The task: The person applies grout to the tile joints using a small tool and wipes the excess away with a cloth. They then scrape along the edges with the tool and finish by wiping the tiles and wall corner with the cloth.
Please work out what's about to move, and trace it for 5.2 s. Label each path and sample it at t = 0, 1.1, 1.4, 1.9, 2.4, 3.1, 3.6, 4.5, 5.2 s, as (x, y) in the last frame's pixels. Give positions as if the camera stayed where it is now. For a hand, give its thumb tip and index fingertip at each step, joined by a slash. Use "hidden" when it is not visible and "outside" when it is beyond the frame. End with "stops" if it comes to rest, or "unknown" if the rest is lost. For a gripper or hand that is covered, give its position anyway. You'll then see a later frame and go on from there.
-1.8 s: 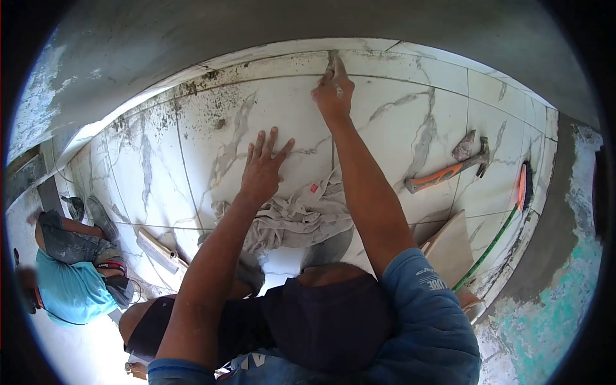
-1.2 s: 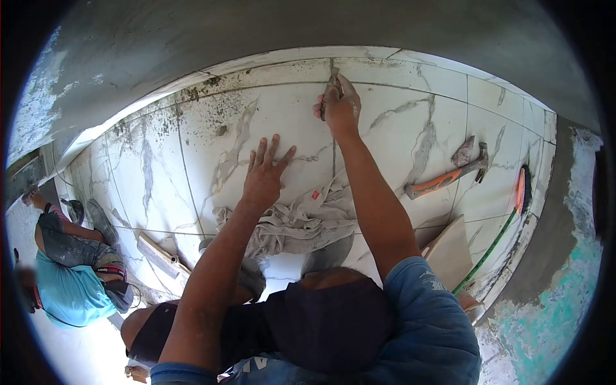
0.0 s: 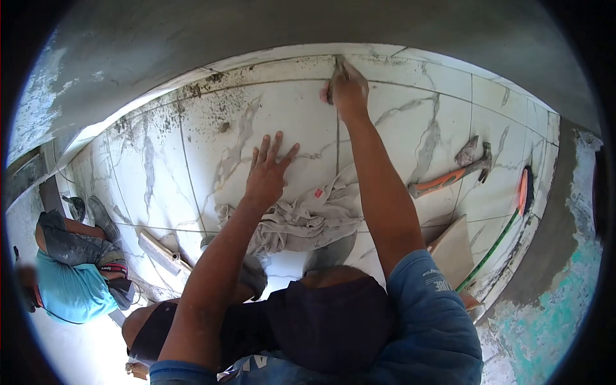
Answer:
small metal putty knife: (336, 77) (362, 105) (417, 137) (387, 184) stops
dirty white cloth: (300, 221) (300, 221) (299, 222) (338, 227) (469, 123) (277, 113) (304, 105) (377, 80) (210, 127)
right hand: (339, 78)/(341, 67) (362, 102)/(364, 95) (418, 142)/(423, 135) (386, 189)/(406, 163) (494, 104)/(495, 107) (272, 92)/(282, 78) (288, 81)/(302, 64) (375, 68)/(399, 66) (203, 111)/(211, 92)

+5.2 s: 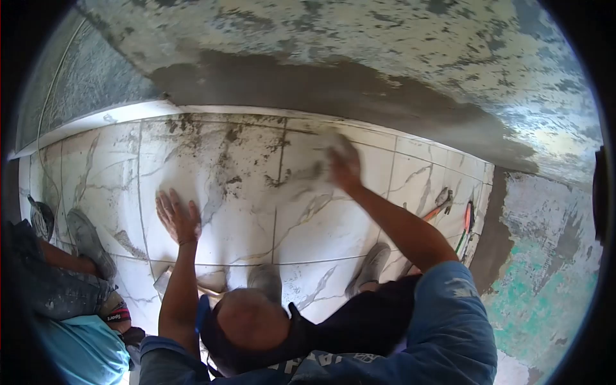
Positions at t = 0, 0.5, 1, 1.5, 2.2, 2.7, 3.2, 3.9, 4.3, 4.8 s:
dirty white cloth: (313, 166) (220, 203) (279, 226) (279, 226) (399, 192) (339, 153) (336, 169) (177, 142) (342, 163) (157, 166)
right hand: (329, 152)/(331, 138) (233, 194)/(231, 179) (322, 193)/(320, 184) (311, 175)/(310, 165) (412, 177)/(413, 168) (332, 140)/(348, 129) (359, 171)/(359, 158) (176, 147)/(175, 130) (335, 152)/(351, 144) (159, 160)/(160, 147)

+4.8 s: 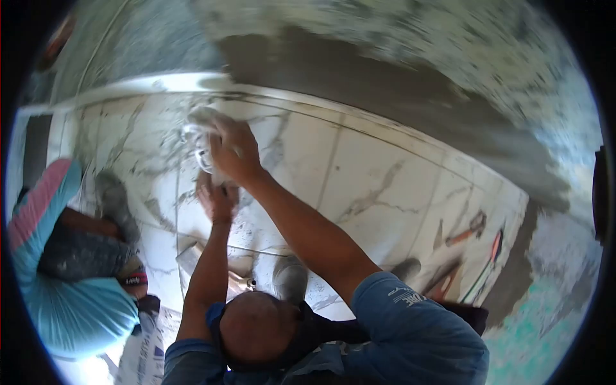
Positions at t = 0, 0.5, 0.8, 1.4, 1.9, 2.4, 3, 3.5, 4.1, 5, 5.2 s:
dirty white cloth: (205, 140) (357, 205) (404, 178) (424, 162) (416, 156) (429, 165) (430, 166) (437, 165) (444, 167) (452, 174) (456, 181)
left hand: (229, 183)/(212, 172) (272, 184)/(264, 165) (345, 161)/(358, 148) (368, 159)/(377, 142) stops
right hand: (210, 133)/(213, 121) (393, 193)/(384, 188) (424, 187)/(411, 182) (431, 139)/(436, 142) (437, 151)/(430, 142) (440, 166)/(442, 160) (449, 155)/(453, 154) (454, 158)/(457, 156) (468, 161)/(467, 159) (473, 164)/(476, 164) (476, 167)/(479, 168)

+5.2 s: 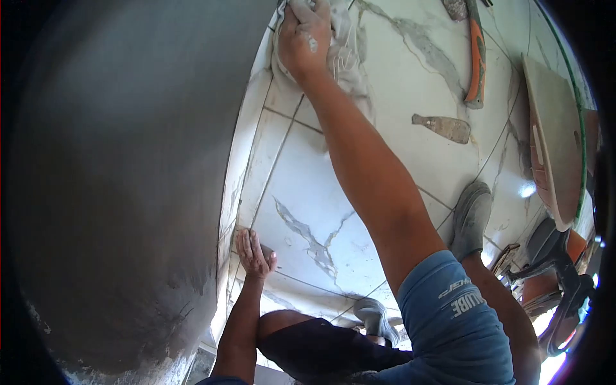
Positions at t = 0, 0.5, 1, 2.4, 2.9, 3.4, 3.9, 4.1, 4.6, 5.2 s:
dirty white cloth: (337, 53) (309, 64) (306, 60) (327, 69) (293, 280) (347, 59) (310, 58) (272, 121) (264, 175) (259, 194)
right hand: (285, 28)/(285, 17) (280, 45)/(280, 42) (294, 0)/(303, 3) (337, 57)/(336, 24) (295, 270)/(280, 255) (306, 45)/(317, 26) (314, 48)/(323, 21) (269, 91)/(266, 58) (251, 126)/(262, 95) (246, 140)/(248, 133)

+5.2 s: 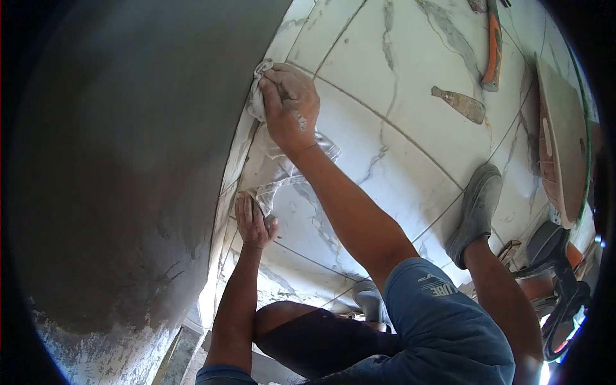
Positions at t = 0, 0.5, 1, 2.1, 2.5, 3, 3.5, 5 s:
dirty white cloth: (274, 140) (276, 116) (270, 122) (300, 74) (315, 52) (331, 30) (270, 175) (257, 196)
right hand: (269, 81)/(271, 75) (280, 47)/(283, 47) (280, 46)/(282, 47) outside outside outside (263, 108)/(263, 108) (234, 172)/(234, 169)

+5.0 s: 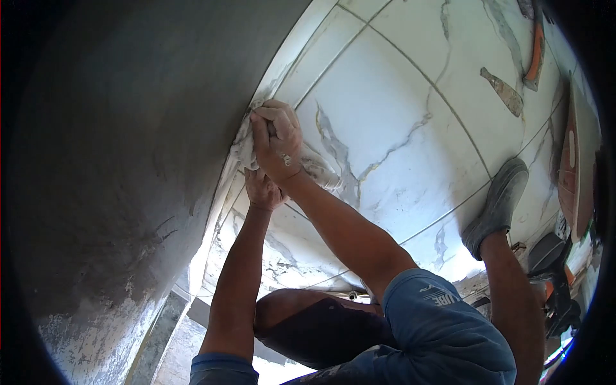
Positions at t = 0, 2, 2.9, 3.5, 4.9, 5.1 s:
small metal putty knife: (503, 92) (503, 92) outside (283, 129) (318, 65) (283, 119)
dirty white cloth: (269, 152) (320, 185) (370, 242) stops
left hand: (290, 176)/(272, 147) (294, 175)/(273, 148) (305, 214)/(286, 194) (287, 209)/(261, 194) unknown
right hand: (259, 110)/(260, 107) (300, 165)/(303, 158) (406, 2)/outside (288, 130)/(285, 108) (310, 86)/(311, 60) (287, 125)/(287, 100)

